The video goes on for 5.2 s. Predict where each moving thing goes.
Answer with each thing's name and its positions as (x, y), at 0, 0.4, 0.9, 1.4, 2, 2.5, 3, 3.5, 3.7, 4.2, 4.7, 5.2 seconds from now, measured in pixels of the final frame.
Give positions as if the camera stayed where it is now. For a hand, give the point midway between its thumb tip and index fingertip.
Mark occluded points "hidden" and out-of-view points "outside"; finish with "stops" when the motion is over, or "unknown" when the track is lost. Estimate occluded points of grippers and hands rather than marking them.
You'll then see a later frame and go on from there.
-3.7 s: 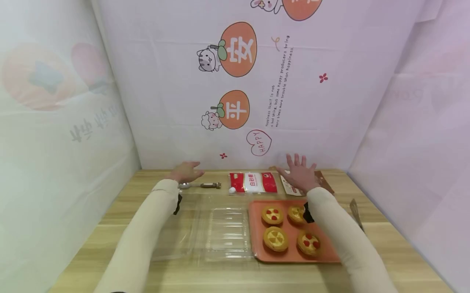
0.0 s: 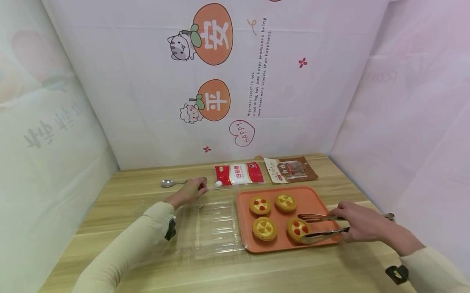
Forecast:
metal tongs: (341, 225) (336, 225) (336, 225) (331, 202) (249, 207) (227, 218) (228, 219) (227, 218) (226, 218) (227, 218) (266, 203) (313, 202)
tart with red fruit topping: (298, 230) (298, 229) (298, 230) (293, 203) (220, 220) (204, 236) stops
right hand: (339, 227) (333, 228) (334, 228) (328, 205) (254, 213) (235, 223) (236, 223) (234, 221) (233, 221) (233, 220) (269, 205) (311, 204)

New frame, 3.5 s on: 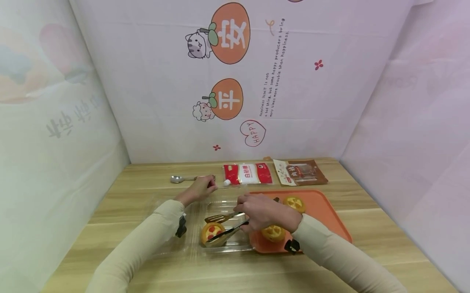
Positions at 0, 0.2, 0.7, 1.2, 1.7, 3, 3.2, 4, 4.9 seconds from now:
metal tongs: (242, 218) (241, 218) (242, 217) (282, 203) (327, 205) (329, 208) (330, 208) (290, 194) (254, 202)
tart with yellow fruit topping: (294, 203) (294, 203) (294, 203) (294, 203) (294, 203) (294, 204) (294, 204) (253, 198) (234, 218)
right hand: (243, 221) (242, 221) (243, 219) (280, 207) (322, 208) (325, 211) (326, 211) (288, 197) (261, 205)

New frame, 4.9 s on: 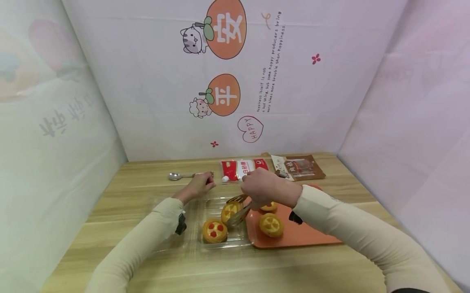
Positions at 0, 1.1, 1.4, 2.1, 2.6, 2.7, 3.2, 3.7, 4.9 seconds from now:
metal tongs: (252, 198) (255, 202) (253, 203) (270, 196) (308, 197) (313, 203) (313, 219) (307, 220) (254, 190)
tart with yellow fruit topping: (271, 225) (271, 225) (271, 225) (271, 225) (271, 225) (271, 225) (271, 225) (272, 224) (223, 199)
right hand: (259, 201) (260, 206) (260, 205) (272, 201) (306, 202) (310, 207) (312, 224) (304, 223) (255, 195)

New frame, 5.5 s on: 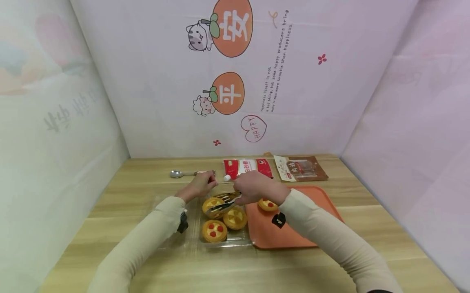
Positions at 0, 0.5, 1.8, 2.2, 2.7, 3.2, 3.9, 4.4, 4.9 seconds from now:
metal tongs: (241, 196) (240, 197) (294, 188) (311, 198) (300, 198) (301, 198) (274, 181) (264, 188) (257, 188)
tart with red fruit topping: (268, 204) (268, 204) (268, 204) (268, 204) (269, 202) (270, 202) (242, 186) (236, 197) (235, 199)
right hand: (243, 201) (241, 204) (292, 191) (308, 202) (298, 203) (299, 201) (273, 186) (261, 196) (256, 198)

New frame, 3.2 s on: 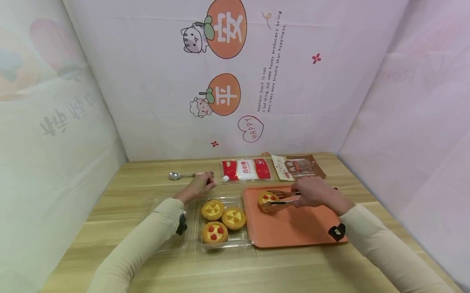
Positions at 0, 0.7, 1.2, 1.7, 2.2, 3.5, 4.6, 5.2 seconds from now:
metal tongs: (297, 196) (270, 180) (260, 188) (253, 187) (260, 182) (345, 208) (348, 211) (345, 208)
tart with red fruit topping: (268, 201) (239, 186) (234, 197) stops
left hand: (219, 185) (219, 185) (220, 185) (220, 185) (220, 185) (220, 185) (221, 186) (184, 169)
right hand: (297, 200) (269, 186) (259, 195) (253, 197) (263, 190) (343, 204) (341, 194) (290, 191)

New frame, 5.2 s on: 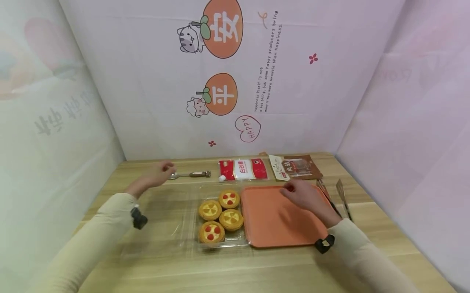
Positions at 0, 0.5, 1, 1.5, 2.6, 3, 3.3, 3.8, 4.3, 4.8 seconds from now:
clear plastic clamshell box: (194, 220) (194, 220) (194, 219) (199, 208) (222, 214) (222, 214) (222, 214) (223, 213) (223, 214) hidden
left hand: (180, 169) (143, 192) (143, 196) (162, 173) (214, 206) stops
right hand: (285, 191) (252, 207) (252, 207) (253, 207) (249, 185) (247, 184) (249, 185) (258, 237) (257, 245) unknown

